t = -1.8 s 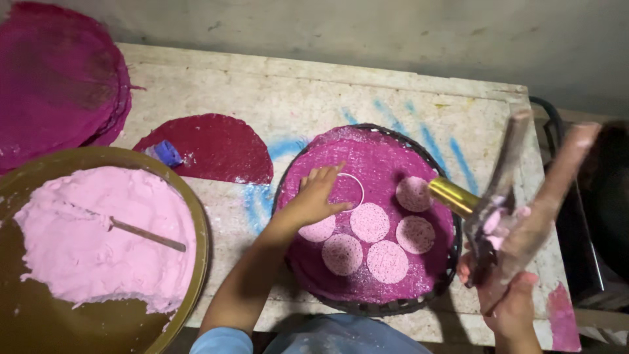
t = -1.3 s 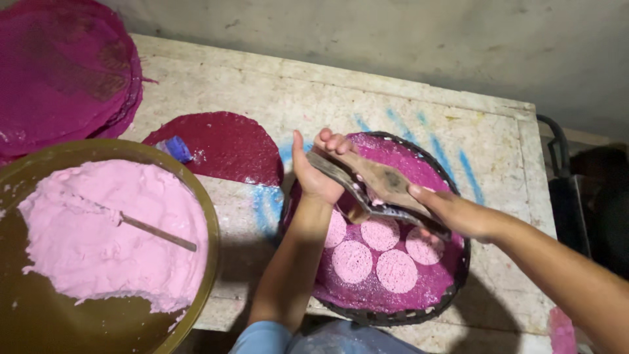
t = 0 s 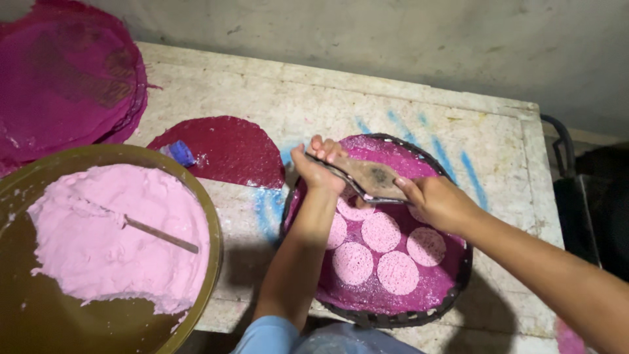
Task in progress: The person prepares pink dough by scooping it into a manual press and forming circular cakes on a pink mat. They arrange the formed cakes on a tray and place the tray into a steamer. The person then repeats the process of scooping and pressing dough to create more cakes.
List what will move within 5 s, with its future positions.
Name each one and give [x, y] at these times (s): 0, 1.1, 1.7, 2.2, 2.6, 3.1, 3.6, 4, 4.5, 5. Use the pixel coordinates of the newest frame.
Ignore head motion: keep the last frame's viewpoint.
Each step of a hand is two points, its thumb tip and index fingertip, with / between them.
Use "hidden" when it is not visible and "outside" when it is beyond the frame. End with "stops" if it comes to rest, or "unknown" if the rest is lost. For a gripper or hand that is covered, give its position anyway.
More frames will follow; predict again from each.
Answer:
wooden dough press with brass nozzle: [366, 181] [414, 159] [506, 220] [515, 232] [520, 239] [526, 240] [520, 238] [527, 241] [523, 238] outside
white ring mold: hidden [358, 202] [357, 203] [358, 203] [330, 176] [320, 178] [319, 177] [320, 176] [323, 187] [317, 186]
left hand: [299, 141]/[314, 149] [334, 209]/[344, 195] [362, 227]/[353, 178] [364, 227]/[351, 181] [335, 197]/[320, 150] [328, 215]/[333, 204] [333, 214]/[335, 195] [316, 198]/[317, 190] [321, 209]/[320, 196] outside
right hand: [397, 180]/[411, 209] [443, 181]/[426, 195] [524, 258]/[476, 252] [530, 272]/[479, 268] [536, 279]/[484, 272] [540, 282]/[491, 268] [535, 278]/[486, 268] [541, 286]/[492, 270] [534, 281]/[488, 274] outside/[430, 330]

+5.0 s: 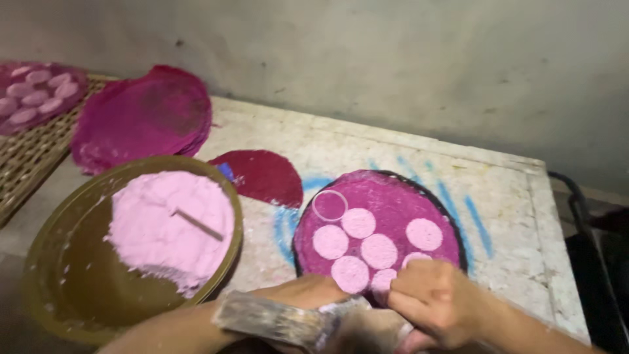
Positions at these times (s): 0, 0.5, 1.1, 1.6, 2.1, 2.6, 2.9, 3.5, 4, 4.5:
wooden dough press with brass nozzle: [329, 325] [219, 327] [102, 235] [53, 239] [69, 241] [92, 246] [107, 240] [108, 244] [92, 246] [76, 262]
narrow dough spatula: [199, 224] [199, 224] [199, 224] [205, 252] [212, 278] [170, 240] [145, 229] [144, 235] [102, 229] [90, 231]
left hand: outside/[365, 338] [216, 313]/[226, 311] [115, 257]/[128, 245] [83, 251]/[73, 237] [94, 247]/[76, 237] [110, 254]/[88, 232] [127, 245]/[121, 230] [133, 263]/[126, 237] [113, 251]/[102, 232] [88, 260]/[69, 229]
right hand: [394, 351]/[395, 302] [271, 334]/[299, 318] [171, 182]/[162, 160] [215, 244]/[207, 248] [238, 272]/[241, 269] [211, 230]/[203, 232] [180, 229]/[171, 222] [130, 257]/[127, 245] [142, 234]/[120, 219] [145, 234]/[131, 221]

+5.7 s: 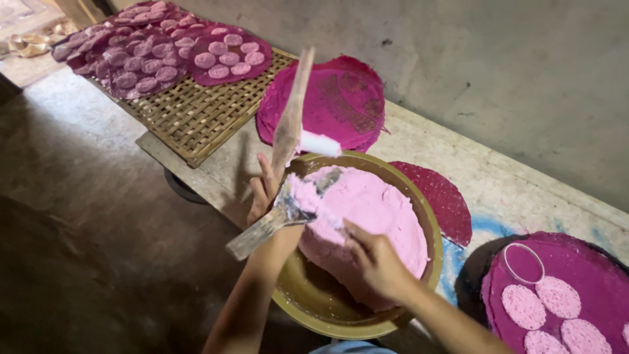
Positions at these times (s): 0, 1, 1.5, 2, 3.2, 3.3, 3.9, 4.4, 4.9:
wooden dough press with brass nozzle: [290, 187] [292, 196] outside outside [610, 337] [582, 335] outside outside [562, 335]
narrow dough spatula: [332, 222] [398, 251] stops
round black tray lined with pink mat: [562, 303] [562, 303] [562, 303] [562, 303] [602, 328] [600, 323] [576, 338] [612, 339] [612, 339]
left hand: [302, 194]/[256, 159] [303, 235]/[306, 221] outside outside [497, 288]/[491, 251] [487, 241]/[544, 243] [474, 279]/[474, 261] [505, 259]/[556, 244] [468, 254]/[478, 255]
right hand: [350, 244]/[341, 222] [410, 243]/[410, 206] outside outside outside outside outside outside outside

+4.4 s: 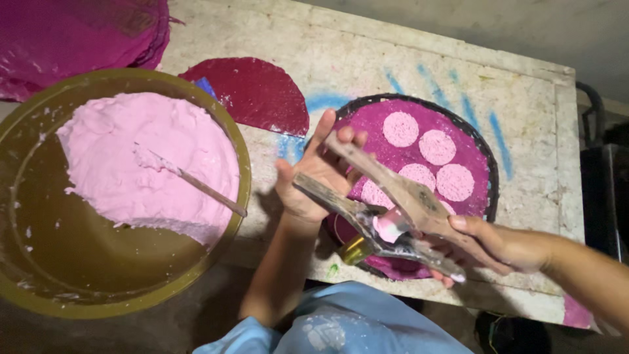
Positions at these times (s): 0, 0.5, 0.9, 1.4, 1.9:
wooden dough press with brass nozzle: [398, 216] [365, 207] [382, 208] [356, 207] [369, 200]
left hand: [281, 164]/[329, 123] [269, 165]/[277, 162] [298, 164]/[306, 162] [270, 155]/[281, 158] [287, 149]/[300, 150]
right hand: [452, 215]/[418, 237] [401, 207]/[418, 257] [413, 208]/[436, 254] [391, 216]/[396, 251] [407, 207]/[411, 238]

